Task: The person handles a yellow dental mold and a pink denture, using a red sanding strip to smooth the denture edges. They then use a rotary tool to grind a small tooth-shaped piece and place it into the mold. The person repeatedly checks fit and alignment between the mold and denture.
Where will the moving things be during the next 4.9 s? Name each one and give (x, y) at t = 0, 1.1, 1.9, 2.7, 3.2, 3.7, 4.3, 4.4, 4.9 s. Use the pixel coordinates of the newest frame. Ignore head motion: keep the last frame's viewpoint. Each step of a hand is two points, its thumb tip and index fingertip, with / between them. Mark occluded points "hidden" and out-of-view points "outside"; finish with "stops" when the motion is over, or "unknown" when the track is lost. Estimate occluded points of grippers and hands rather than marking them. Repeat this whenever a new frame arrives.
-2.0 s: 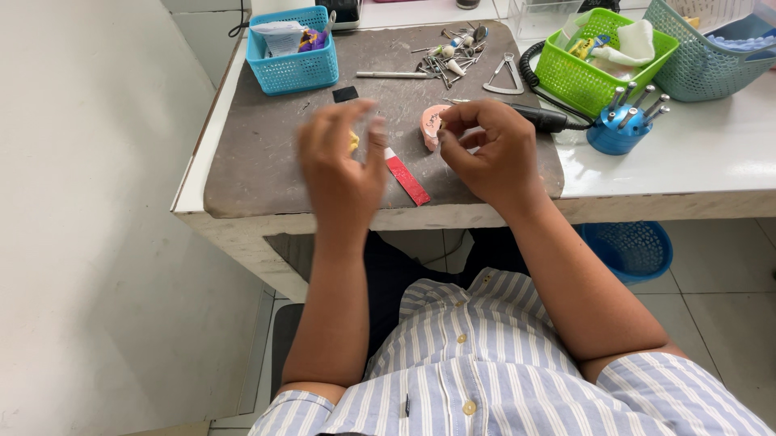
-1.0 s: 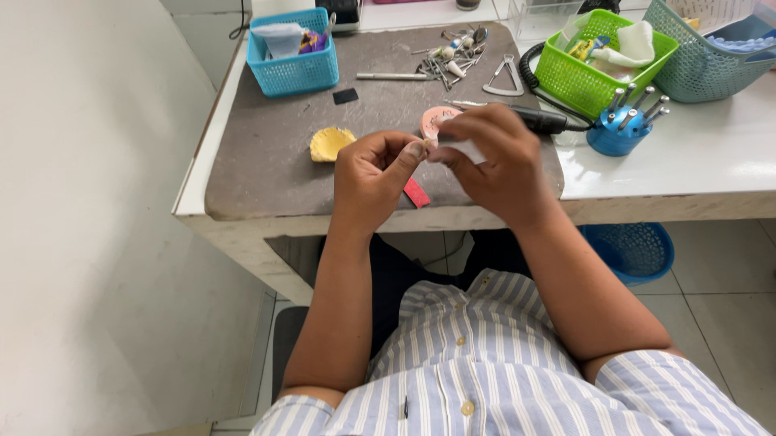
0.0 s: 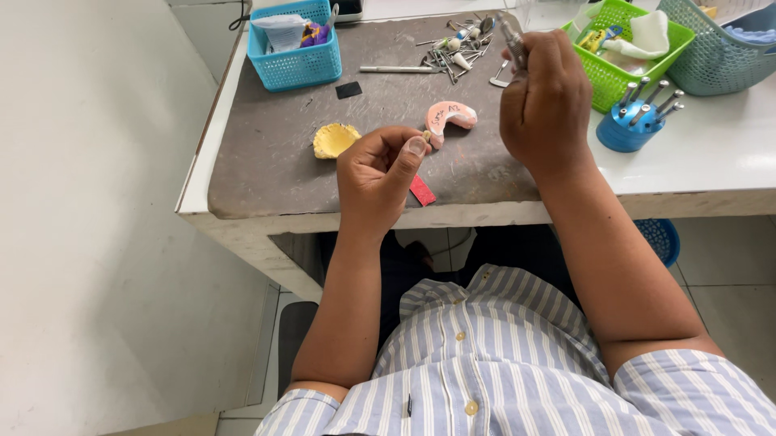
small tooth-shaped crown: (426, 136) (461, 174) (470, 200) stops
black and silver rotary handpiece: (519, 53) (524, 180) (505, 200) stops
left hand: (419, 143)/(425, 142) (455, 187)/(447, 185) (472, 208)/(453, 203) (474, 210)/(455, 206) (475, 212)/(455, 207) (474, 213)/(455, 209) (475, 210)/(456, 206) stops
right hand: (530, 76)/(519, 61) (482, 206)/(525, 192) (465, 236)/(517, 204) (466, 238)/(518, 201) (467, 239)/(522, 204) (469, 240)/(521, 204) (466, 237)/(519, 203) stops

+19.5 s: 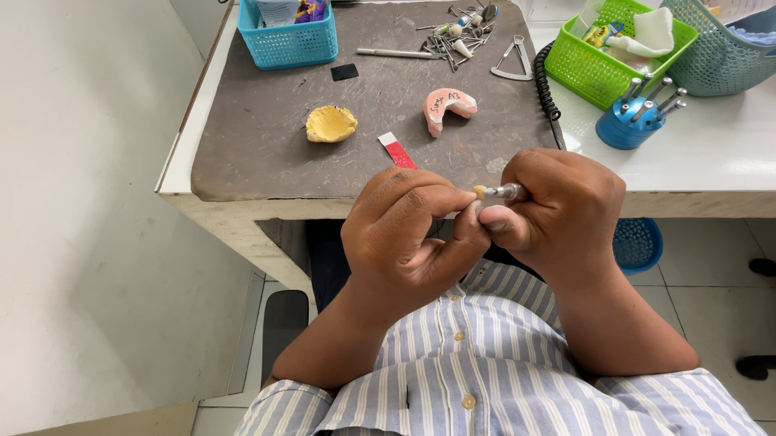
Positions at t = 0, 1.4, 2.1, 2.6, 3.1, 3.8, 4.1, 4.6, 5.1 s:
small tooth-shaped crown: (479, 191) (463, 186) (459, 198) (461, 203) (470, 206) (499, 225) (502, 214) (509, 218) (510, 217)
black and silver rotary handpiece: (513, 193) (548, 115) (561, 117) stops
left hand: (473, 205)/(461, 201) (454, 199)/(448, 199) (452, 207)/(447, 196) (453, 211)/(447, 202) (461, 215)/(453, 204) (485, 235)/(477, 225) (484, 224)/(484, 218) (491, 234)/(494, 216) (502, 239)/(494, 220)
right hand: (472, 218)/(520, 200) (523, 101)/(536, 107) outside/(607, 418) outside/(620, 430) outside/(609, 421) (508, 243)/(529, 189) (497, 223)/(510, 191) (509, 217)/(516, 199) (511, 217)/(511, 193)

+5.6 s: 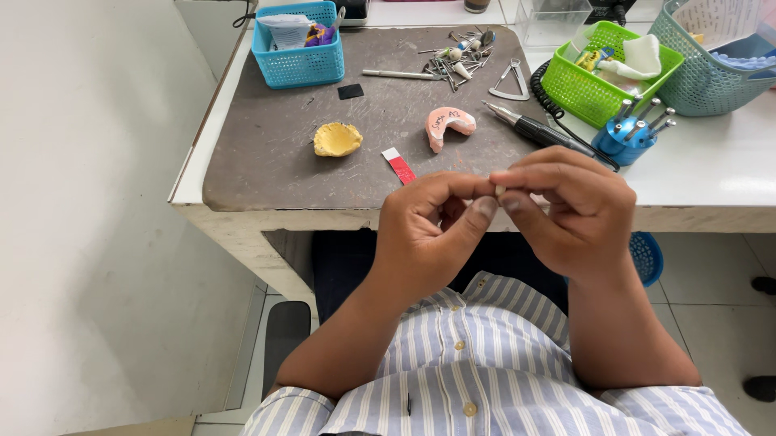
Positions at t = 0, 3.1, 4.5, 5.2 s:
yellow dental mold: (337, 139) (337, 139) (385, 124) (406, 137)
right hand: (507, 192)/(507, 175) (472, 141)/(474, 133) (488, 129)/(490, 119) (417, 125)/(418, 109)

